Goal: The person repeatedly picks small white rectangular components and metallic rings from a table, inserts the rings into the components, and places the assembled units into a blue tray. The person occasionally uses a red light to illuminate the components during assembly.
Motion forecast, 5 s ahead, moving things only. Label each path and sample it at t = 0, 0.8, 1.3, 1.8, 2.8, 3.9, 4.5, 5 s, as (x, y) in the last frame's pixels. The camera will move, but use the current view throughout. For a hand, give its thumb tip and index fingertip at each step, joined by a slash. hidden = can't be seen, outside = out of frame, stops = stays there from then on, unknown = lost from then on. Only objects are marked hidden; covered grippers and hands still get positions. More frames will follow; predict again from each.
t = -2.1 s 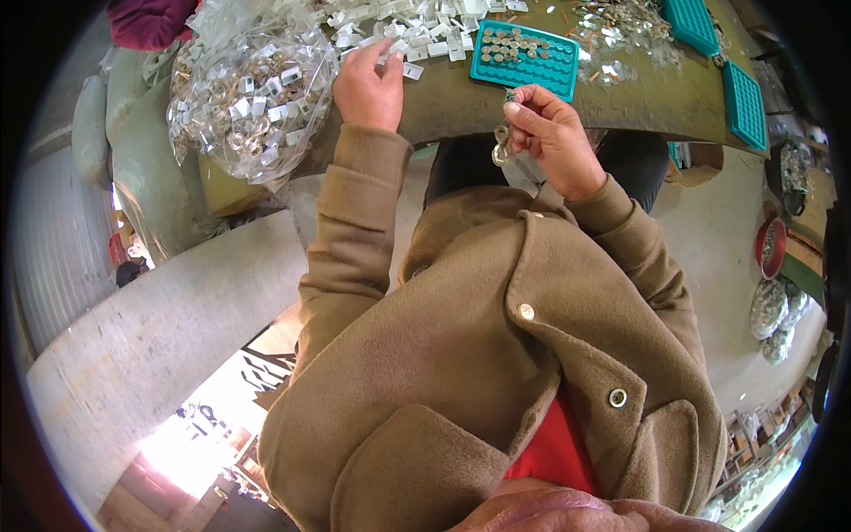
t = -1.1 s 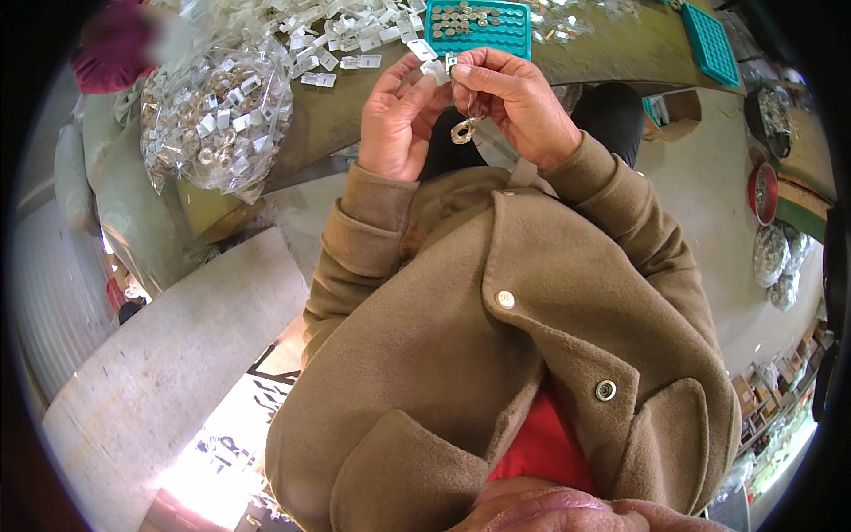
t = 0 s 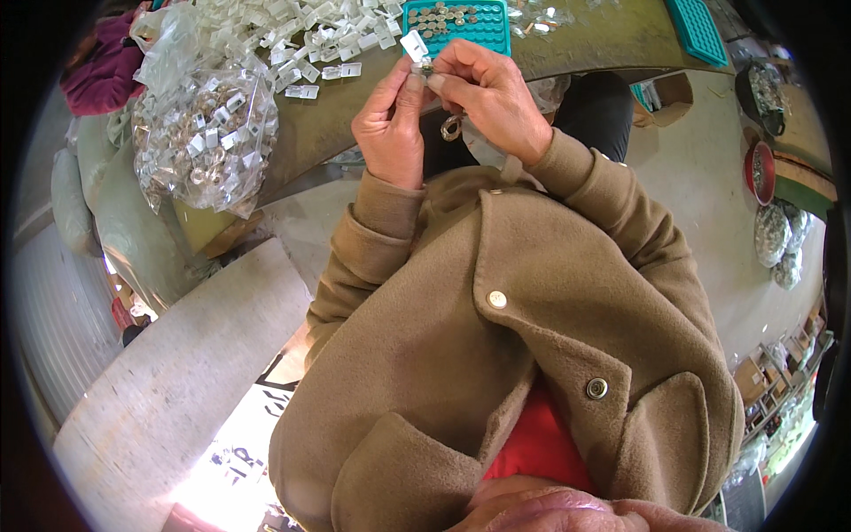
small white hinged plastic case: (418, 52) (418, 51) (410, 66) (399, 72) (392, 69) (438, 68) (431, 47) (437, 46)
coiled copper wire LED string: (452, 126) (450, 116) (474, 110) (468, 87) (467, 76) (487, 100) (463, 96) (467, 95)
left hand: (414, 79)/(410, 55) (418, 77)/(413, 52) (410, 75)/(412, 69) (389, 79)/(397, 75) (378, 77)/(388, 69) (439, 79)/(449, 74) (429, 63)/(439, 56) (437, 68)/(446, 58)
right hand: (433, 80)/(438, 81) (436, 74)/(433, 71) (441, 79)/(439, 72) (440, 86)/(444, 80) (435, 76)/(437, 67) (476, 19)/(478, 15) (469, 29)/(468, 20) (447, 60)/(453, 50)

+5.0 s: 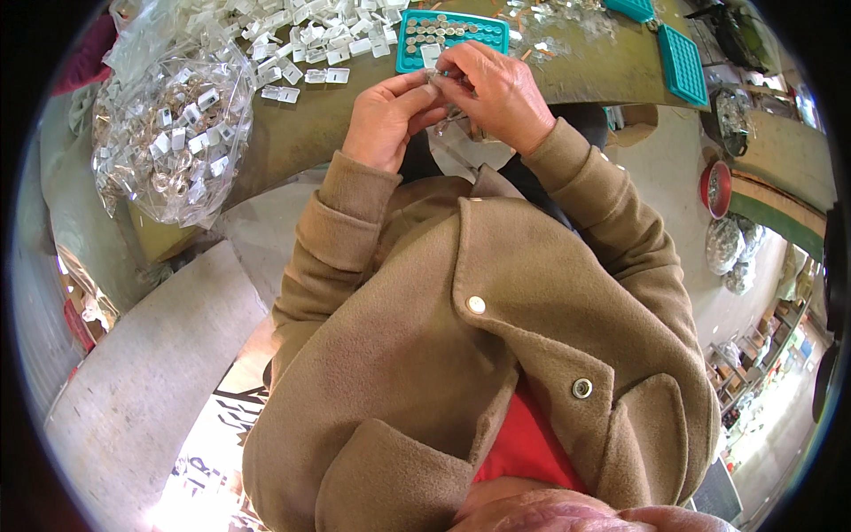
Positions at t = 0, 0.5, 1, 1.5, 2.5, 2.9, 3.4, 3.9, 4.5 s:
small white hinged plastic case: (432, 61) (415, 72) (406, 66) (434, 69) (465, 87) (466, 90) (477, 112) (511, 115) (493, 117)
coiled copper wire LED string: (456, 116) (441, 122) (436, 117) (465, 129) (486, 146) (474, 135) hidden hidden (481, 160)
left hand: (431, 85)/(438, 74) (409, 86)/(418, 82) (402, 82)/(415, 78) (432, 93)/(439, 87) (447, 97)/(461, 88) (441, 90)/(456, 92) (466, 100)/(481, 114) (508, 121)/(519, 114) (479, 107)/(497, 117)
right hand: (444, 79)/(452, 70) (452, 68)/(448, 67) (448, 50)/(447, 45) (449, 78)/(447, 68) (462, 82)/(458, 91) (472, 87)/(448, 80) (489, 122)/(484, 96) (541, 85)/(547, 58) (542, 107)/(543, 100)

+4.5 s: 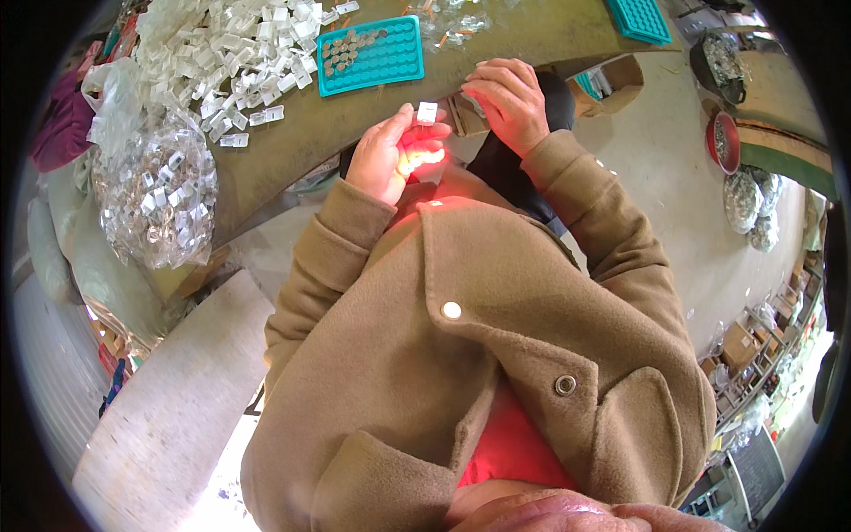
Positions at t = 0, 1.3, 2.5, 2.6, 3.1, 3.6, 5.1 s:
small white hinged plastic case: (427, 113) (366, 109) (388, 90) (387, 91) (382, 77) hidden hidden
coiled copper wire LED string: (424, 158) (376, 157) (386, 137) (386, 133) (381, 131) (376, 128) (302, 122)
left hand: (407, 107)/(433, 111) (344, 108)/(372, 110) (371, 82)/(392, 89) (369, 82)/(390, 90) (374, 74)/(384, 71) (360, 79)/(373, 81) (261, 73)/(267, 53)
right hand: (475, 89)/(470, 82) (394, 87)/(389, 79) (404, 82)/(399, 81) (403, 81)/(400, 81) (412, 14)/(414, 11) outside (311, 26)/(292, 20)

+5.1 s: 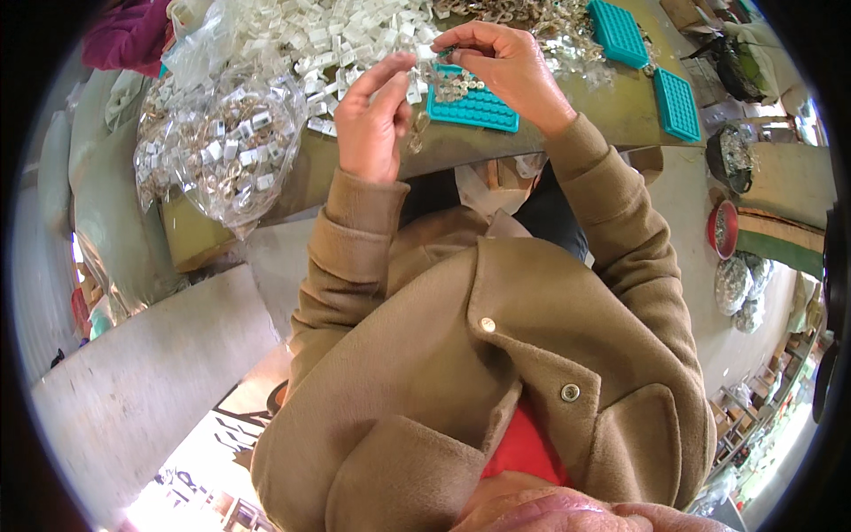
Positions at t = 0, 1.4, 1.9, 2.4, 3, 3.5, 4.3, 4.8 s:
small white hinged plastic case: hidden (378, 146) (353, 131) (425, 163) (417, 144) hidden hidden (408, 164)
coiled copper wire LED string: (419, 133) hidden hidden (433, 195) (438, 182) (441, 175) (441, 184) (441, 189)
small white hinged plastic case: hidden hidden (376, 103) (448, 128) (446, 111) (447, 107) (433, 119) (423, 120)
coiled copper wire LED string: (452, 80) (444, 155) (460, 175) (463, 168) (468, 180) (475, 176) (462, 168) (461, 167)
left hand: (402, 74)/(406, 59) (414, 133)/(412, 126) (381, 120)/(364, 108) (435, 138)/(442, 125) (441, 136)/(439, 116) (442, 133)/(435, 109) (432, 128)/(436, 125) (414, 126)/(423, 122)
right hand: (456, 55)/(441, 42) (469, 125)/(468, 124) (450, 140)/(454, 139) (459, 135)/(458, 134) (465, 136)/(464, 142) (464, 139)/(466, 140) (458, 143)/(455, 125) (457, 144)/(455, 136)

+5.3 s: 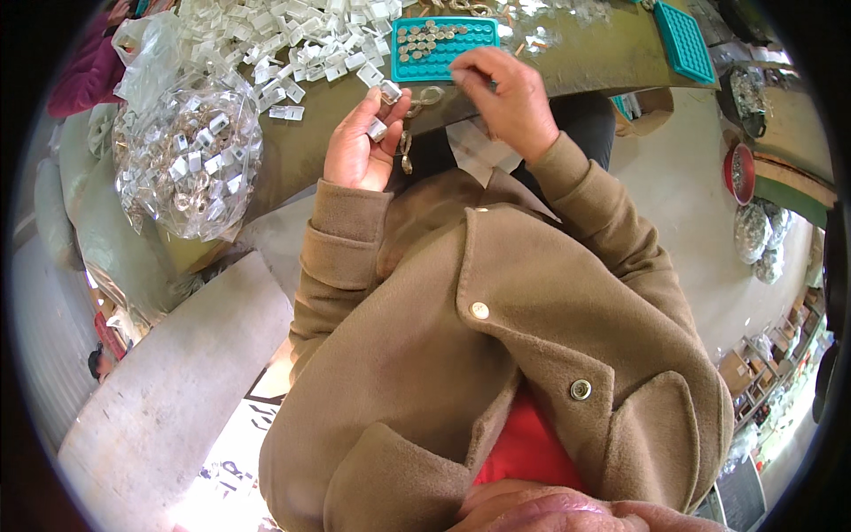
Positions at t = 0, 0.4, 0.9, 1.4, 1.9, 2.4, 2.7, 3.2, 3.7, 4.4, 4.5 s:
small white hinged plastic case: (376, 130) (395, 126) (392, 122) (399, 121) (397, 121) (394, 121) (402, 123) (412, 127) (423, 132) hidden hidden
coiled copper wire LED string: (406, 153) (412, 152) (411, 150) (412, 149) (412, 156) (410, 148) (416, 152) (430, 159) (441, 161) (473, 175) (474, 175)
small white hinged plastic case: (380, 84) (393, 82) (400, 73) (406, 70) (409, 74) (397, 73) (408, 73) (427, 73) (436, 77) (453, 98) (453, 97)
coiled copper wire LED string: (425, 98) (444, 105) (438, 105) (442, 106) (436, 120) (438, 113) (444, 110) (455, 120) (466, 130) (472, 148) (472, 148)
left hand: (374, 94)/(385, 87) (396, 98)/(403, 91) (390, 89)/(407, 84) (400, 89)/(410, 79) (407, 97)/(412, 85) (392, 88)/(404, 86) (406, 92)/(416, 83) (430, 96)/(434, 85) (430, 99)/(438, 89) (429, 96)/(446, 92) (430, 96)/(448, 93)
right hand: (461, 77)/(460, 69) (433, 44)/(429, 38) (434, 53)/(418, 47) (429, 66)/(432, 51) (424, 93)/(418, 90) (429, 50)/(428, 45) (430, 65)/(430, 56) (442, 92)/(438, 88) (441, 73)/(444, 89) (463, 99)/(441, 83) (462, 106)/(442, 85)

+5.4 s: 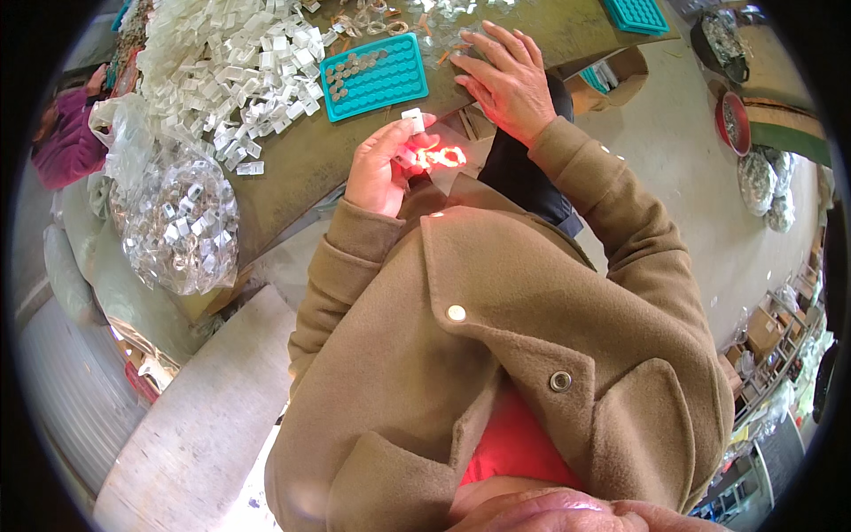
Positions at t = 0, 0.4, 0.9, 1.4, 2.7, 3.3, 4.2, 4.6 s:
small white hinged plastic case: (403, 158) (407, 166) (397, 165) (376, 176) hidden (374, 170) hidden hidden
coiled copper wire LED string: (422, 196) (421, 198) (411, 204) (398, 208) (403, 202) (399, 196) hidden hidden
small white hinged plastic case: (414, 121) (419, 129) (408, 124) (386, 129) (383, 129) (382, 131) (300, 153) hidden
coiled copper wire LED string: (441, 157) (449, 169) (438, 163) (416, 171) (413, 166) (403, 165) (326, 151) hidden
left hand: (403, 121)/(424, 116) (407, 130)/(430, 129) (385, 125)/(412, 120) (364, 131)/(387, 129) (369, 129)/(387, 129) (365, 127)/(380, 130) (273, 126)/(291, 113) (143, 202)/(132, 194)
right hand: (467, 79)/(457, 57) (469, 108)/(460, 88) (449, 92)/(433, 84) (418, 111)/(410, 108) (395, 118)/(388, 119) (395, 124)/(396, 122) (399, 14)/(396, 13) (395, 12)/(396, 3)

